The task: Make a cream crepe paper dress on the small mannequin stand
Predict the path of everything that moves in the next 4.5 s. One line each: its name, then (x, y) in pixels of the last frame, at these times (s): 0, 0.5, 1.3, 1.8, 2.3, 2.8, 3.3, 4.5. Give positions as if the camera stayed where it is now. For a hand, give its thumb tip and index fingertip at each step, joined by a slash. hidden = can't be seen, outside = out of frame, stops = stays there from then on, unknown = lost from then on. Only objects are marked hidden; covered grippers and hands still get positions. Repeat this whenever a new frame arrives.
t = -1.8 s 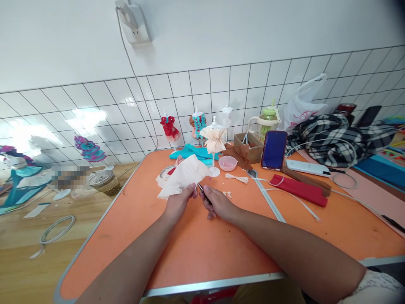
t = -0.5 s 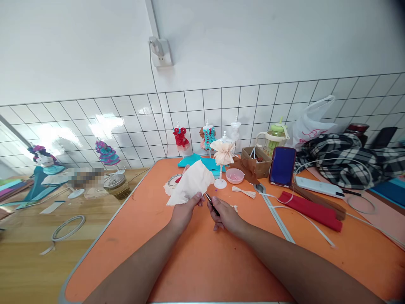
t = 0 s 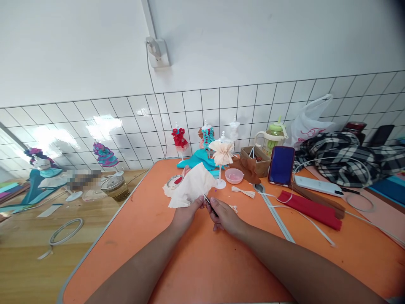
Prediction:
large cream crepe paper sheet: (193, 185) (191, 186) (192, 188) (190, 189) (194, 191) (196, 193) (200, 195) (201, 197)
left hand: (204, 196)/(204, 203) (205, 196)/(203, 202) (208, 203)/(206, 206) (207, 203)/(205, 207) (211, 208)/(208, 214) (213, 212)/(211, 217) (217, 214)/(214, 218) (184, 197)/(208, 195)
right hand: (211, 197)/(209, 212) (211, 197)/(211, 210) (212, 197)/(211, 212) (212, 196)/(211, 211) (211, 197)/(212, 212) (213, 196)/(211, 211) (214, 195)/(211, 210) (216, 194)/(217, 209)

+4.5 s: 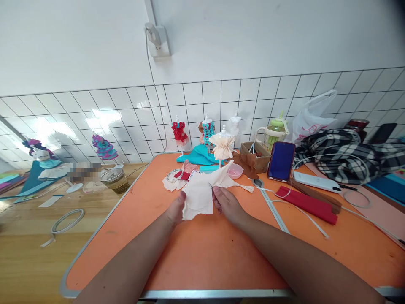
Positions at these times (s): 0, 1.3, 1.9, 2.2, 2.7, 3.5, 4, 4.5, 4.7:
black thread snips: (214, 193) (212, 197) (212, 197) (211, 196) (211, 197) (214, 195) (215, 190) (206, 197) (206, 200)
large cream crepe paper sheet: (201, 190) (197, 181) (195, 180) (195, 180) (189, 183) (191, 183) (194, 191) stops
left hand: (183, 189)/(207, 188) (203, 189)/(202, 182) (200, 185)/(200, 183) (201, 185)/(201, 186) (198, 184)/(198, 182) (203, 189)/(206, 190) (151, 171)/(186, 179) (188, 189)/(193, 182) (190, 201)/(195, 181)
right hand: (216, 187)/(216, 202) (213, 189)/(212, 203) (211, 189)/(214, 204) (212, 188)/(212, 203) (211, 188)/(211, 203) (214, 186)/(213, 201) (215, 185)/(218, 199) (209, 196)/(216, 209) (208, 198)/(214, 210)

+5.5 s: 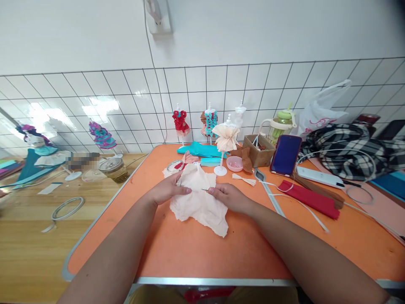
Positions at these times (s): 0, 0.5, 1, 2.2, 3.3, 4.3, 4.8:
large cream crepe paper sheet: (198, 196) (198, 198) (199, 197) (200, 192) (203, 191) (205, 191) (200, 188)
left hand: (192, 191)/(198, 177) (197, 193)/(200, 182) (200, 193)/(200, 181) (203, 194)/(202, 180) (205, 197)/(204, 179) (208, 196)/(206, 174) (201, 189)/(198, 172)

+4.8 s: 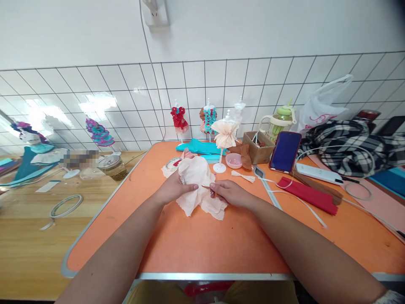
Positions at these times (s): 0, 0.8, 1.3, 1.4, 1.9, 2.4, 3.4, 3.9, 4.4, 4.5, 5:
left hand: (200, 185)/(196, 169) (203, 188)/(199, 172) (204, 190)/(201, 174) (204, 190)/(202, 175) (205, 193)/(203, 179) (206, 194)/(205, 172) unknown
right hand: (210, 183)/(212, 197) (208, 185)/(210, 198) (205, 188)/(209, 199) (205, 189)/(210, 199) (205, 190)/(211, 201) (206, 189)/(212, 200) (208, 184)/(211, 195) (206, 184)/(211, 196) (206, 186)/(211, 196) (207, 185)/(210, 196) (209, 183)/(213, 195)

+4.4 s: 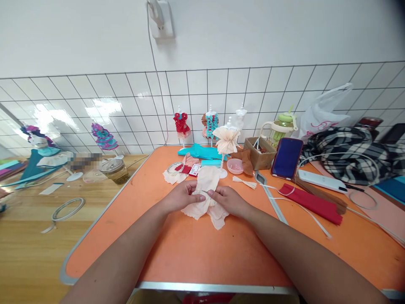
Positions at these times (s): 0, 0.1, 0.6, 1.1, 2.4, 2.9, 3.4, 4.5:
black thread snips: (208, 193) (208, 192) (210, 191) (207, 195) (225, 185) (228, 183) (229, 211) (254, 160)
large cream crepe paper sheet: (206, 189) (207, 188) (203, 188) (206, 191) (176, 177) (185, 176) (173, 176) (173, 176)
rectangular cream crepe paper piece: hidden hidden hidden hidden (216, 193) (217, 194) (209, 195) (208, 199)
left hand: (206, 199)/(209, 192) (206, 198)/(209, 191) (206, 197)/(207, 187) (210, 201)/(211, 191) (164, 173)/(163, 163) (174, 180)/(187, 173) (207, 197)/(203, 191) (203, 217)/(207, 190)
right hand: (207, 192)/(212, 202) (208, 191)/(212, 202) (210, 189)/(214, 201) (208, 193)/(215, 205) (222, 187)/(219, 188) (228, 184)/(220, 181) (232, 212)/(225, 214) (248, 159)/(245, 160)

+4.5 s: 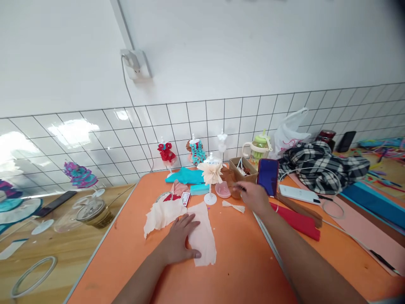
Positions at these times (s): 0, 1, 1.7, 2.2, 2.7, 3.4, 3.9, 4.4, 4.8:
black thread snips: (240, 188) (229, 221) (232, 215) (231, 216) (234, 220) (234, 220) (227, 224) (206, 223) (220, 213)
rectangular cream crepe paper piece: (202, 234) (204, 234) (208, 235) (206, 235) (201, 239) (199, 231) (201, 237) (204, 246) (204, 250)
left hand: (199, 257)/(200, 223) (209, 255)/(209, 227) (208, 246)/(204, 241) (197, 240)/(204, 239) (194, 251)/(197, 232) (191, 259)/(198, 235) (198, 234)/(193, 235) (191, 254)/(198, 234) (201, 256)/(204, 256)
right hand: (235, 188)/(233, 187) (226, 219)/(222, 219) (227, 216)/(224, 213) (232, 218)/(227, 211) (267, 209)/(264, 206) (210, 257)/(204, 252) (230, 223)/(231, 225) (205, 224)/(206, 232) (213, 214)/(212, 214)

